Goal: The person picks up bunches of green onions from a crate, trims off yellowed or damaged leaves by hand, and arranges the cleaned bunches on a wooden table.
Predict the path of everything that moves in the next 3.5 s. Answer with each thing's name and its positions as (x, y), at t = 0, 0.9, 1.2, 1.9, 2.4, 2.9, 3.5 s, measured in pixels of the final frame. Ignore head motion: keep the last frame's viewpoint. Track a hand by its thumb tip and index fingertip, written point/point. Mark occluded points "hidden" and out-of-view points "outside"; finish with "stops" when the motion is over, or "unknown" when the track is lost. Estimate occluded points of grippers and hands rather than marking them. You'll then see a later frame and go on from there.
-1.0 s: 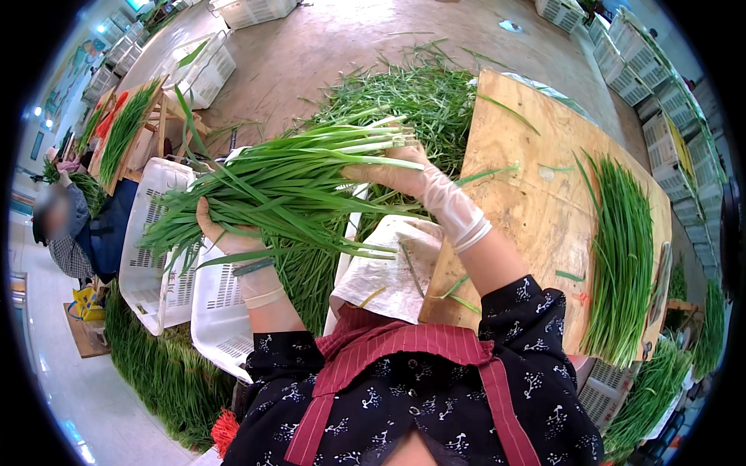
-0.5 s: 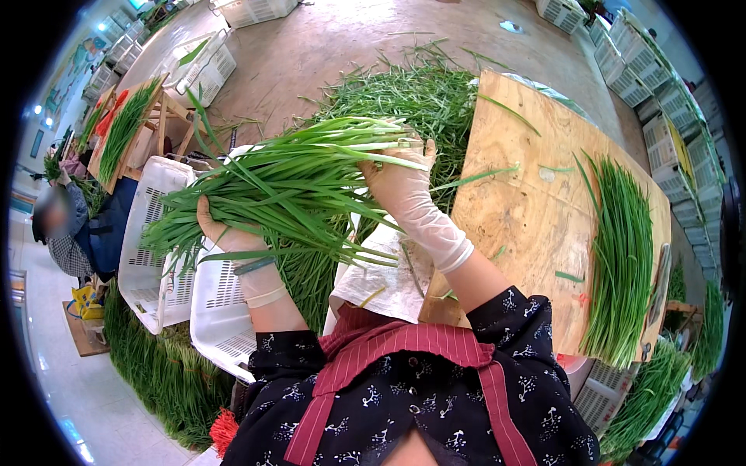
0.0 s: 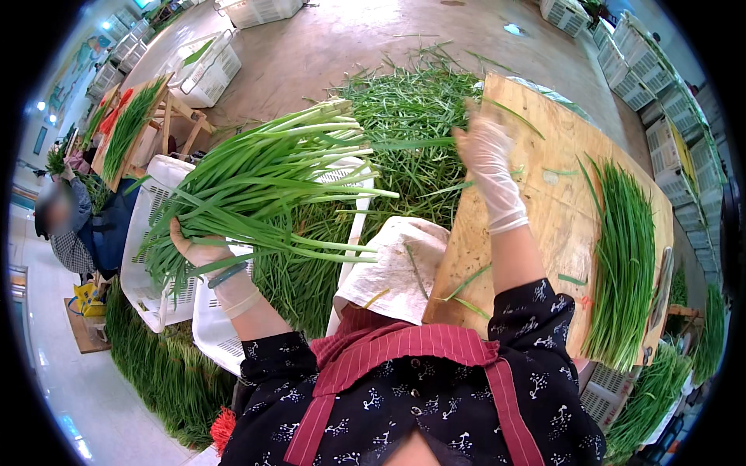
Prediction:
bunch of green onions: (256, 182) (280, 188) (275, 189) (278, 185) (281, 178) (290, 164) (281, 164)
left hand: (175, 218)/(181, 198) (194, 207)/(204, 190) (191, 211)/(199, 192) (190, 200)/(200, 179) (195, 202)/(204, 185) (210, 199)/(221, 180) (195, 209)/(202, 190)
right hand: (460, 125)/(467, 109) (373, 153)/(365, 149) (480, 106)/(469, 104) (370, 165)/(373, 154) (404, 152)/(396, 138) (342, 202)/(349, 188) (490, 188)/(493, 181)

